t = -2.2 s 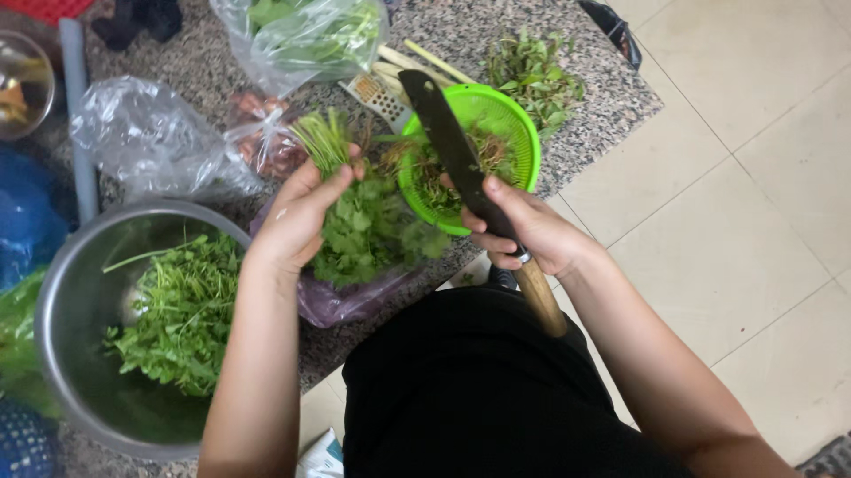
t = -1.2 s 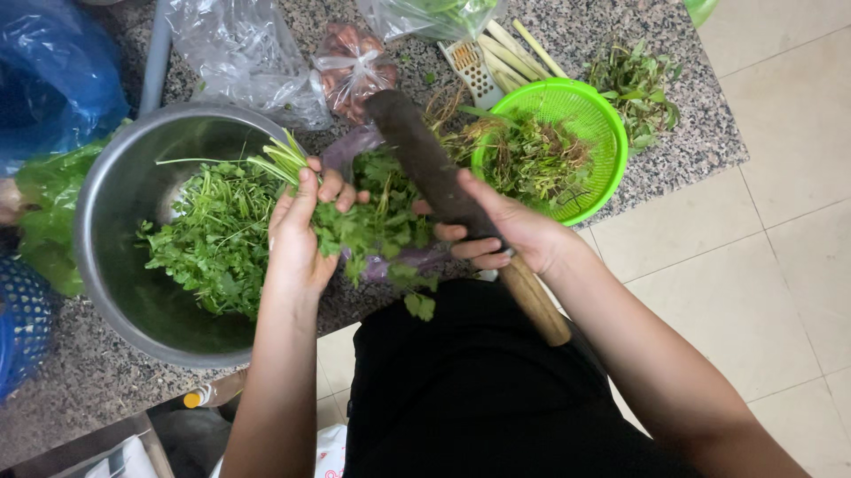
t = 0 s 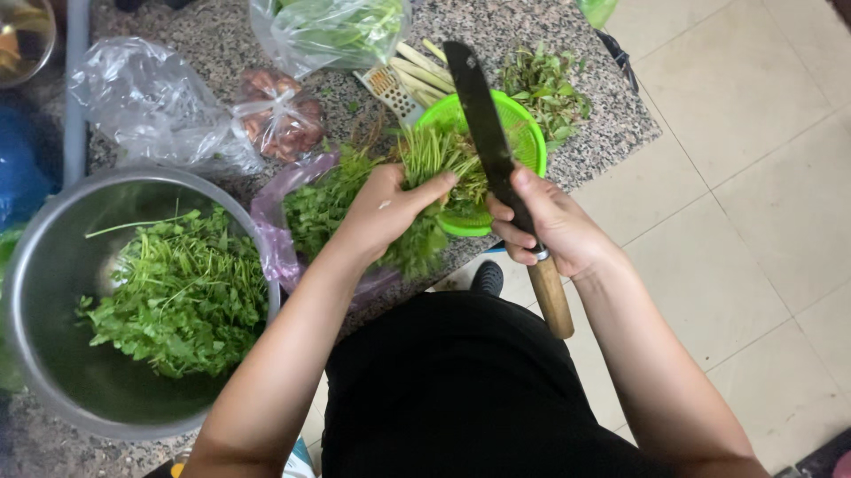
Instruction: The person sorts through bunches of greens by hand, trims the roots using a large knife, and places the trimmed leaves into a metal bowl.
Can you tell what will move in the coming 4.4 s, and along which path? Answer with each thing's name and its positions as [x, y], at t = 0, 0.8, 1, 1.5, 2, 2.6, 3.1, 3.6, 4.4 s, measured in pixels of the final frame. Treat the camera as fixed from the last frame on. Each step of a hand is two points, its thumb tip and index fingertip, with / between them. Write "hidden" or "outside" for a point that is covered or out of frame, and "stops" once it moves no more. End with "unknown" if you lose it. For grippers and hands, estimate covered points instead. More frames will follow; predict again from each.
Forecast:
large knife with wooden handle: [507, 189] [515, 194] [511, 197] [509, 202] [454, 212] [444, 215] [498, 209] [530, 217] [505, 214]
bunch of cilantro: [423, 197] [445, 185] [449, 186] [389, 205] [192, 293] [202, 289] hidden hidden hidden
bunch of cilantro: hidden hidden hidden hidden hidden hidden [345, 195] [364, 189] [359, 186]
left hand: [450, 179]/[444, 190] [475, 170]/[470, 179] [479, 171]/[474, 180] [404, 176]/[419, 182] [168, 248]/[208, 243] [248, 295]/[203, 265] [376, 195]/[376, 173] [374, 197]/[376, 161] [371, 201]/[356, 176]
right hand: [524, 165]/[497, 185] [519, 170]/[498, 148] [514, 171]/[497, 153] [511, 161]/[503, 181] [443, 184]/[416, 185] [418, 206]/[407, 193] [473, 195]/[463, 180] [506, 202]/[496, 188] [478, 204]/[471, 185]

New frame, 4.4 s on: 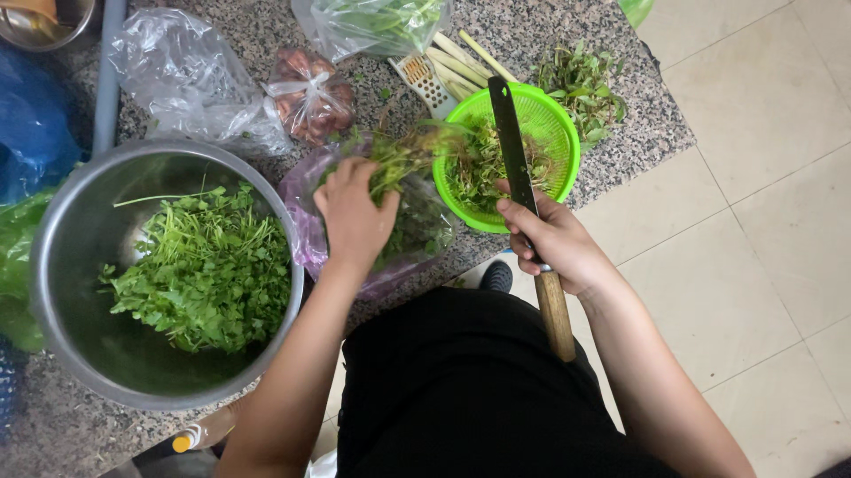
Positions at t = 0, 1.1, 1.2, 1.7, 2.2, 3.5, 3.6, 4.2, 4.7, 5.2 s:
large knife with wooden handle: [529, 219] [501, 206] [494, 210] [524, 217] [527, 221] [517, 231] [521, 232] [526, 203] [547, 220] [544, 212]
bunch of cilantro: [380, 179] [405, 218] [424, 215] [466, 212] [473, 205] [463, 204] [465, 203] [479, 188] [452, 203] [452, 201]
left hand: [391, 195]/[377, 169] [402, 194]/[429, 199] [418, 198]/[434, 203] [495, 215]/[503, 209] [492, 219]/[501, 208] [474, 210]/[468, 200] [473, 210]/[469, 200] [489, 190]/[491, 174] [500, 203]/[498, 182] [491, 220]/[485, 151]
right hand: [504, 207]/[495, 187] [532, 181]/[464, 189] [515, 189]/[473, 210] [536, 205]/[500, 191] [520, 227]/[515, 170] [516, 217]/[518, 190] [518, 213]/[514, 187] [521, 162]/[508, 178] [571, 190]/[539, 230] [559, 170]/[533, 199]

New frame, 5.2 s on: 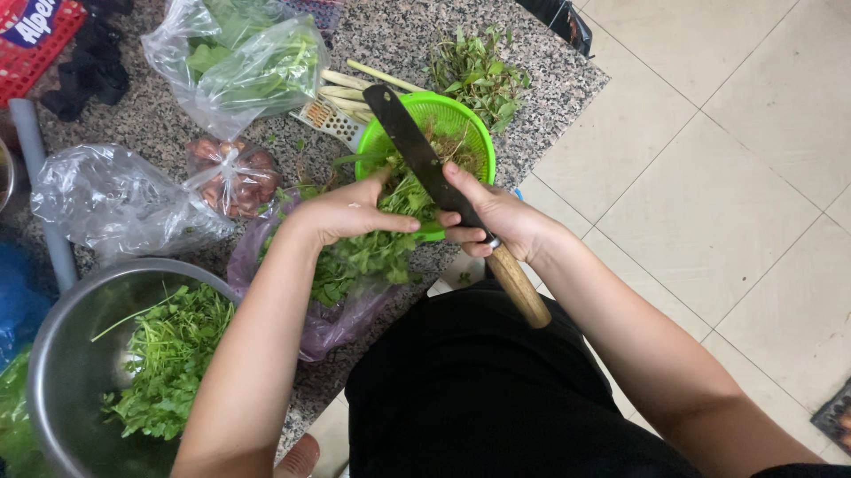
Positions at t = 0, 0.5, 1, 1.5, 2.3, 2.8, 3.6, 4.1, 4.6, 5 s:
large knife with wooden handle: [456, 206] [491, 179] [496, 188] [473, 191] [455, 208] [459, 188] [442, 207] [469, 181] [444, 202] [439, 201]
bunch of cilantro: [380, 223] [371, 213] [364, 218] [365, 224] [369, 217] [380, 221] [373, 221] [373, 217] [373, 219] [384, 216]
left hand: [417, 229]/[398, 164] [390, 210]/[372, 193] [384, 218]/[385, 200] [371, 216]/[390, 194] [378, 197]/[399, 190] [390, 207]/[405, 201] [389, 209]/[390, 214] [391, 207]/[397, 205] [391, 210]/[407, 209] [399, 200]/[415, 200]
right hand: [450, 163]/[445, 196] [491, 133]/[482, 169] [497, 147]/[490, 192] [487, 159]/[433, 171] [447, 183]/[430, 175] [443, 152]/[434, 159] [440, 180]/[420, 181] [465, 135]/[433, 158] [436, 172]/[424, 187] [421, 187]/[420, 162]

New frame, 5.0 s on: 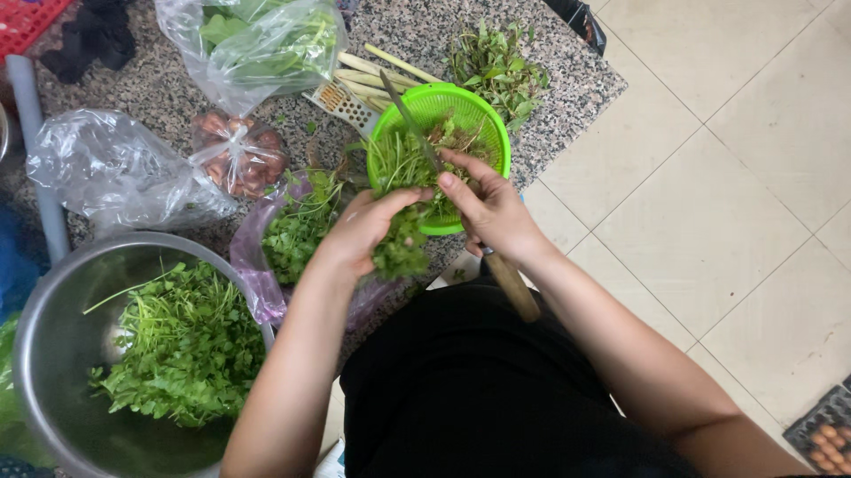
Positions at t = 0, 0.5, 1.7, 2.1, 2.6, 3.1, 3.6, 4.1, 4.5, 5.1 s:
large knife with wooden handle: [457, 197] [485, 183] [417, 230] [420, 224] [445, 220] [454, 221] [453, 221] [456, 221] [457, 215] [445, 205]
bunch of cilantro: [399, 207] [403, 214] [167, 333] hidden hidden hidden hidden hidden hidden hidden
bunch of cilantro: hidden hidden [305, 236] [305, 236] [305, 236] [309, 219] [292, 222] [306, 224] [253, 230] [328, 221]
left hand: [416, 192]/[431, 193] [418, 203]/[431, 202] [185, 336]/[127, 330] [171, 291]/[175, 271] [320, 195]/[317, 187] [316, 204]/[311, 191] [282, 201]/[274, 195] [320, 220]/[297, 213] [245, 206]/[256, 200] [332, 179]/[362, 182]
right hand: [442, 180]/[440, 155] [478, 146]/[475, 134] [395, 194]/[404, 215] [401, 186]/[410, 210] [428, 179]/[437, 207] [437, 183]/[442, 204] [435, 184]/[442, 204] [437, 184]/[443, 204] [441, 179]/[443, 200] [447, 185]/[427, 185]

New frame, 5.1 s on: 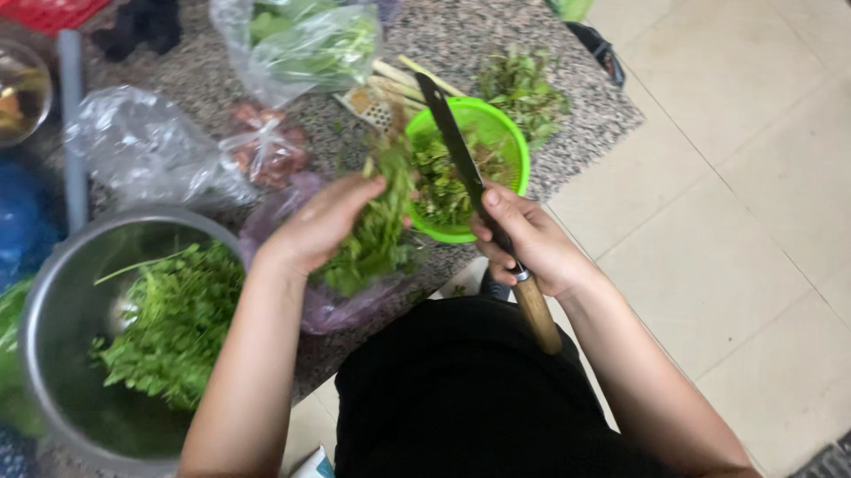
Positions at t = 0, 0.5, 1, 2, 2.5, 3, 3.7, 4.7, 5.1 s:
large knife with wooden handle: [487, 212] [489, 220] [494, 220] [473, 238] [471, 248] [468, 250] [481, 230] [503, 218] [508, 215]
bunch of cilantro: [376, 215] [428, 237] [424, 223] [427, 218] [434, 223] [435, 238] [425, 248] [432, 229] [424, 232]
left hand: [380, 176]/[404, 183] [443, 202]/[467, 215] [456, 227]/[449, 219] [446, 223]/[433, 202] [441, 228]/[434, 172] [420, 215]/[449, 190] [426, 220]/[433, 205] [453, 217]/[438, 181] [450, 215]/[455, 177]
right hand: [493, 193]/[470, 191] [494, 199]/[462, 215] [498, 205]/[478, 213] [453, 227]/[448, 195] [454, 235]/[447, 198] [467, 238]/[441, 214] [489, 204]/[455, 190] [513, 185]/[495, 217] [527, 172]/[482, 198]

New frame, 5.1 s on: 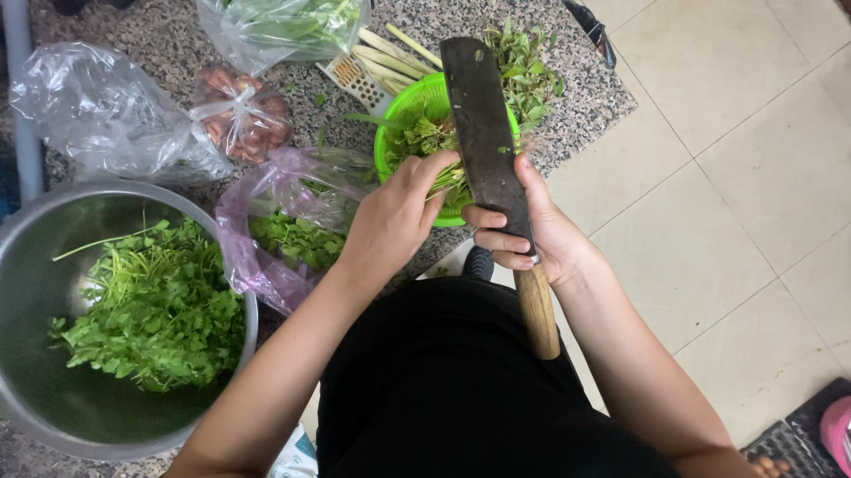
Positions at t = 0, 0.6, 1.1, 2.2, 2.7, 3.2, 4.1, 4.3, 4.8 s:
large knife with wooden handle: [501, 198] [495, 195] [469, 209] [489, 184] [519, 196] [523, 157] [522, 149] [550, 142] [524, 157]
bunch of cilantro: [415, 212] [416, 213] [419, 212] [409, 194] [410, 194] [418, 214] [420, 219] [415, 220] [402, 226]
left hand: [441, 195]/[448, 155] [446, 192]/[435, 164] [439, 194]/[442, 183] [440, 179]/[415, 156] [432, 196]/[391, 125] [441, 202]/[454, 161] [437, 208]/[445, 145] [425, 216]/[437, 136] [404, 215]/[440, 149]
right hand: [524, 154]/[475, 179] [505, 151]/[478, 182] [463, 204]/[464, 161] [484, 150]/[478, 170] [515, 173]/[488, 170] [501, 155]/[479, 125] [482, 176]/[488, 156] [507, 146]/[513, 130] [489, 163]/[499, 128]

